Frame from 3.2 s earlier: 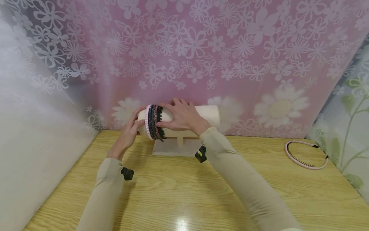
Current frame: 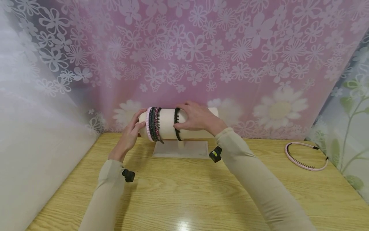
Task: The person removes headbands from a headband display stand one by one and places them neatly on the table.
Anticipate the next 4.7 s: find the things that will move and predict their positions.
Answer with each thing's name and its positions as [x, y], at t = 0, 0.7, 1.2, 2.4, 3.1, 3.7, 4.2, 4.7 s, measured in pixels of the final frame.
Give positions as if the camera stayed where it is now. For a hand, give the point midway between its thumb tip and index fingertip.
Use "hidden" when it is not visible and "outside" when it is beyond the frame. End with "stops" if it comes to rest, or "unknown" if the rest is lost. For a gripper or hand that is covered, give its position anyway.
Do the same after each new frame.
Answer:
black toothed headband: [176, 124] [181, 124] [184, 124] [191, 124] [195, 124] [198, 124] [201, 124] [203, 124]
right hand: [179, 116] [183, 117] [185, 117] [193, 117] [196, 118] [200, 118] [203, 117] [205, 118]

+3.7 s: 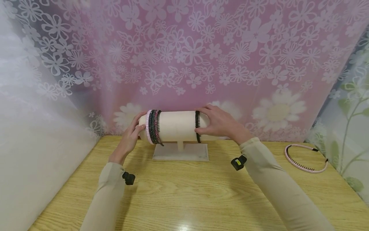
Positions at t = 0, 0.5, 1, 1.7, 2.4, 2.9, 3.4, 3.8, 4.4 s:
black toothed headband: [198, 126] [201, 126] [203, 126] [206, 126] [210, 126] [212, 126] [213, 126] stops
right hand: [199, 120] [202, 120] [204, 120] [206, 120] [211, 120] [212, 120] [213, 120] [215, 120] [217, 123]

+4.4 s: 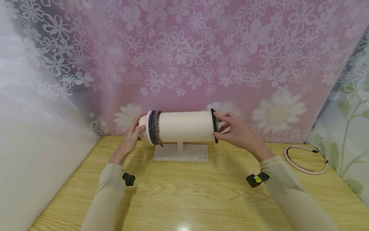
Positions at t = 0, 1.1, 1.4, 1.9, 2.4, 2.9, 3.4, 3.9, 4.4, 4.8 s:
black toothed headband: [216, 126] [217, 125] [220, 124] [223, 124] [231, 128] [239, 132] [244, 137] [251, 142] [254, 147] [255, 149]
right hand: [217, 124] [220, 126] [222, 125] [228, 126] [235, 130] [243, 136] [248, 142] [253, 148] [254, 154] [254, 156]

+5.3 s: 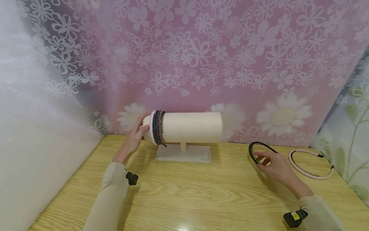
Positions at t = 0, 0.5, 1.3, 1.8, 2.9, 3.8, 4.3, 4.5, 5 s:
black toothed headband: [261, 154] [264, 156] [268, 158] stops
right hand: [258, 160] [257, 162] [259, 162] [258, 157] [247, 141] [236, 130] [228, 126] [224, 125] [216, 123]

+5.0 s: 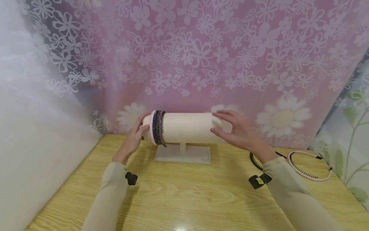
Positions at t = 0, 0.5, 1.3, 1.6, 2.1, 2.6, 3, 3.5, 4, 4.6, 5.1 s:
right hand: [216, 123] [211, 122] [200, 121] [197, 121] [192, 122] [184, 121] [180, 120] [172, 119] [168, 118] [165, 119] [165, 120]

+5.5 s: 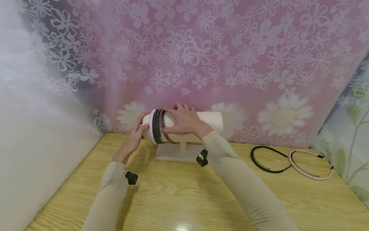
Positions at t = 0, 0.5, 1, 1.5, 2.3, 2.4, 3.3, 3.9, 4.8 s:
dark pink patterned headband: [161, 126] [163, 126] [165, 127] [167, 127] [170, 126] [171, 126] [176, 127] [178, 127] [182, 127]
right hand: [166, 120] [167, 122] [169, 121] [171, 122] [174, 122] [175, 122] [179, 122] [181, 122] [185, 121]

